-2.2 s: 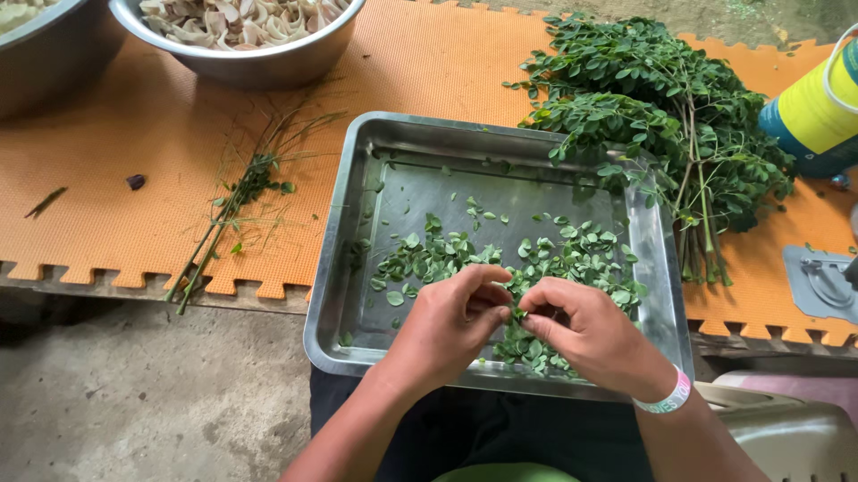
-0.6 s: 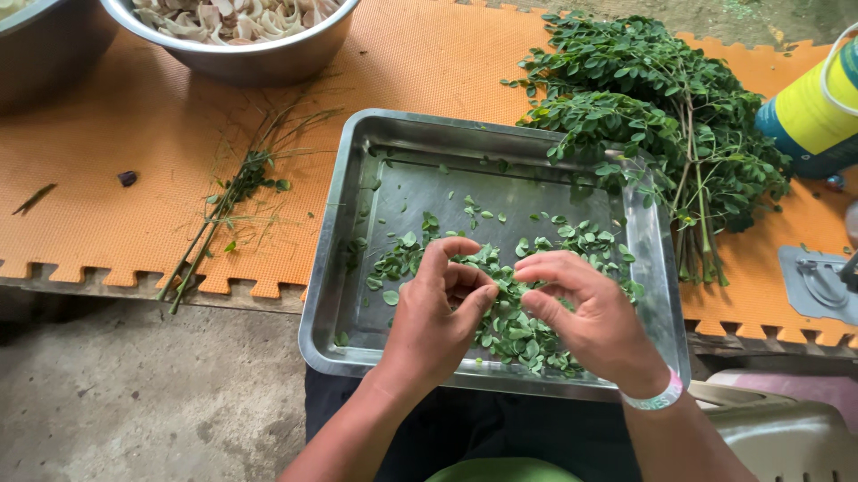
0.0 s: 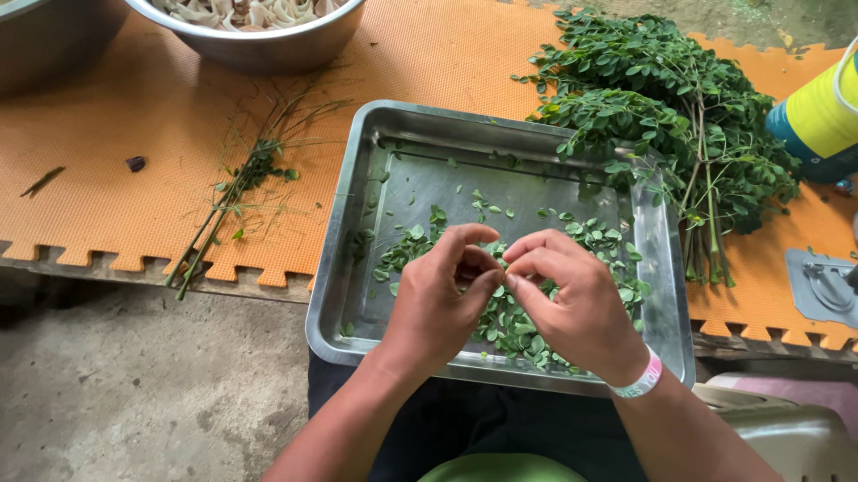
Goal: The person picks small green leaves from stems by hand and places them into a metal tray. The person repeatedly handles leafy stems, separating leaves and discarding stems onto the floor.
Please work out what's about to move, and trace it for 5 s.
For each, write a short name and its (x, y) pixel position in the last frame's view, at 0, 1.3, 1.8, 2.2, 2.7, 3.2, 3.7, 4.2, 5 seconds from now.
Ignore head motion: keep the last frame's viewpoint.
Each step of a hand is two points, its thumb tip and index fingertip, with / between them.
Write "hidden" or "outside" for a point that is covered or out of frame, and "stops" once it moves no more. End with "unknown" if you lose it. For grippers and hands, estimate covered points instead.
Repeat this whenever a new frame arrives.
small green leafy sprig: (504, 274) (476, 294) (507, 284) hidden hidden hidden hidden hidden hidden
small green leafy sprig: hidden hidden hidden hidden hidden hidden hidden (466, 281) (501, 287)
left hand: (497, 275)/(490, 239) (471, 304)/(464, 293) (502, 292)/(495, 274) (480, 277)/(467, 254) (391, 273)/(386, 235) (472, 301)/(462, 245) (460, 301)/(458, 291) (463, 292)/(455, 286) (504, 312)/(488, 278)
right hand: (512, 279)/(512, 277) (485, 289)/(487, 286) (519, 284)/(519, 295) (511, 278)/(513, 277) (466, 304)/(471, 299) (478, 274)/(481, 279) (407, 239)/(428, 241) (473, 261)/(478, 263) (511, 286)/(512, 291)

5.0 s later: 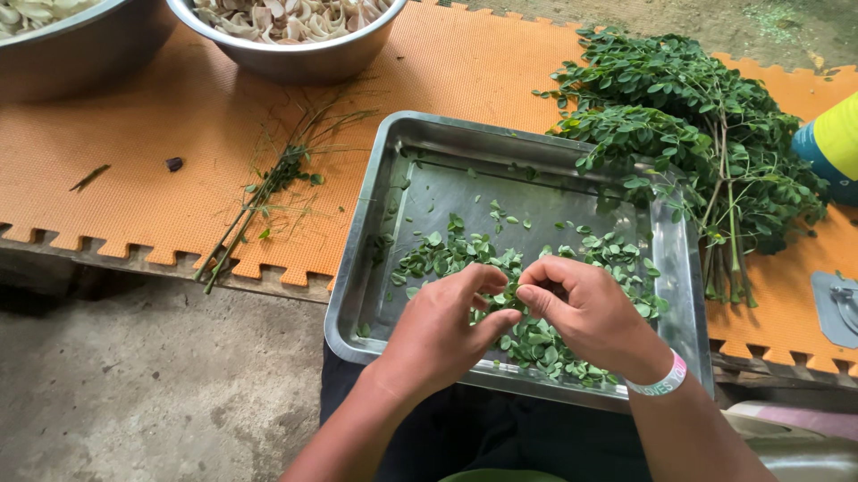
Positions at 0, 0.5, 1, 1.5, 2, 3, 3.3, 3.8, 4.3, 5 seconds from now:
small green leafy sprig: (513, 292) (520, 295) (528, 284) (542, 275) (527, 282) hidden hidden hidden (524, 280) (523, 276)
left hand: (516, 316)/(501, 282) (507, 306)/(502, 297) (525, 300)/(523, 278) (524, 300)/(513, 266) (520, 297)/(517, 284) (490, 279)/(487, 274) (486, 275)/(488, 273) (447, 257)/(442, 226) (527, 300)/(519, 264) (516, 295)/(499, 245)
right hand: (523, 291)/(524, 297) (535, 289)/(534, 297) (535, 286)/(533, 296) (552, 276)/(547, 284) (536, 281)/(533, 288) (545, 286)/(544, 262) (543, 280)/(533, 275) (538, 278)/(528, 265) (536, 291)/(528, 281) (549, 294)/(545, 287)

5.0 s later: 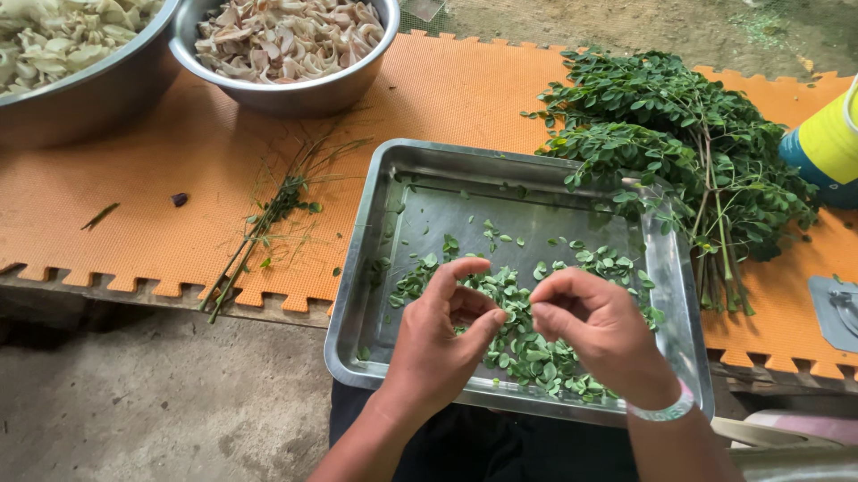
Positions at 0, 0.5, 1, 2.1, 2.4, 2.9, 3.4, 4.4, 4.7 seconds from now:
small green leafy sprig: hidden hidden hidden (517, 318) (513, 317) (513, 315) (511, 318) (501, 314) (493, 313)
left hand: (502, 314)/(484, 266) (506, 306)/(492, 254) (506, 320)/(491, 298) (511, 327)/(505, 322) (507, 328)/(501, 323) (508, 326)/(500, 321) (503, 323)/(497, 318) (498, 323)/(492, 319) (490, 320)/(487, 315)
right hand: (537, 311)/(534, 305) (518, 299)/(515, 298) (512, 266)/(527, 270) (527, 319)/(523, 316) (530, 320)/(520, 301) (527, 313)/(520, 307) (518, 315)/(517, 319) (508, 310)/(510, 314) (499, 306)/(499, 313)

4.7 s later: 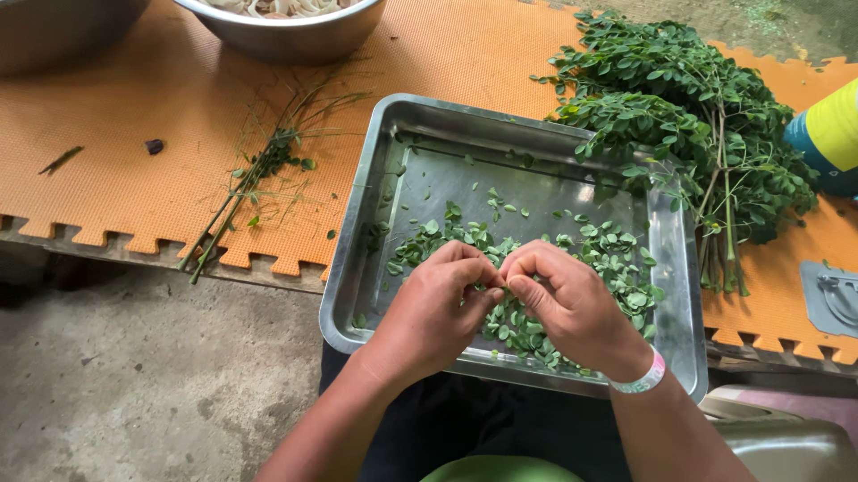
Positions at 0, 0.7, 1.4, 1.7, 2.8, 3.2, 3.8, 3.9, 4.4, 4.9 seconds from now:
small green leafy sprig: hidden hidden hidden hidden (494, 260) (487, 256) (483, 256) (483, 257) (480, 257) (474, 259)
left hand: (502, 294)/(499, 288) (449, 284)/(449, 253) (470, 289)/(478, 274) (517, 321)/(516, 291) (487, 265)/(474, 229) (480, 257)/(471, 226) (474, 290)/(484, 277) (489, 288)/(486, 284) (473, 265)/(466, 262) (470, 268)/(462, 262)
right hand: (510, 279)/(509, 287) (523, 286)/(524, 278) (556, 333)/(557, 317) (570, 315)/(573, 311) (533, 268)/(524, 262) (525, 258)/(528, 265) (491, 244)/(509, 244) (446, 223)/(469, 219) (490, 267)/(489, 253) (484, 262)/(486, 258)

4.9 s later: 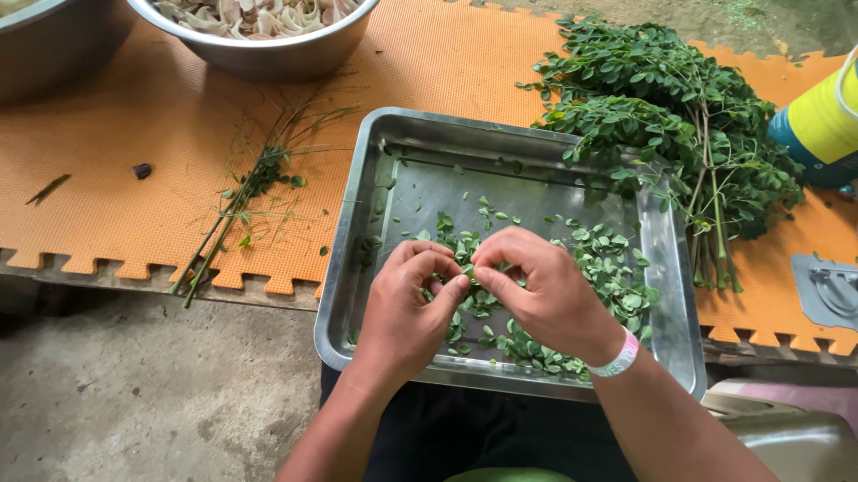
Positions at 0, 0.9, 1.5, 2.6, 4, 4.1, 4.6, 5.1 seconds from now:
left hand: (465, 280)/(457, 274) (432, 297)/(450, 282) (508, 292)/(487, 240) (482, 303)/(460, 234) (482, 301)/(442, 215) (482, 300)/(445, 214) (510, 322)/(507, 280) (556, 335)/(546, 298)
right hand: (479, 274)/(480, 270) (507, 263)/(519, 259) (518, 282)/(520, 285) (516, 264)/(518, 272) (513, 262)/(510, 271) (514, 270)/(506, 267) (567, 345)/(562, 322) (571, 322)/(573, 313)

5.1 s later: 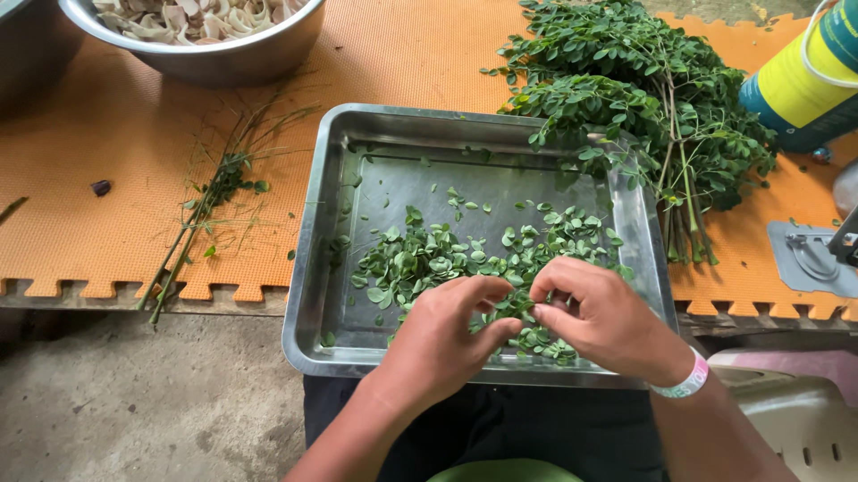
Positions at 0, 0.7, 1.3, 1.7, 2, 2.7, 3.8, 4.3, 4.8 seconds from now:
small green leafy sprig: (517, 305) (490, 289) (493, 292) (504, 282) (494, 290) (501, 269) (455, 299) (464, 289) (453, 274)
left hand: (518, 327)/(507, 289) (483, 299)/(479, 269) (489, 303)/(468, 241) (473, 294)/(451, 241) (484, 298)/(481, 291) (455, 286)/(452, 281) (451, 302)/(446, 285) (461, 293)/(448, 271) (451, 293)/(436, 265)
right hand: (536, 311)/(538, 301) (506, 307)/(498, 291) (503, 293)/(498, 294) (523, 282)/(519, 279) (506, 291)/(502, 290) (517, 263)/(503, 255) (464, 309)/(466, 297) (483, 302)/(482, 295) (477, 282)/(480, 281)

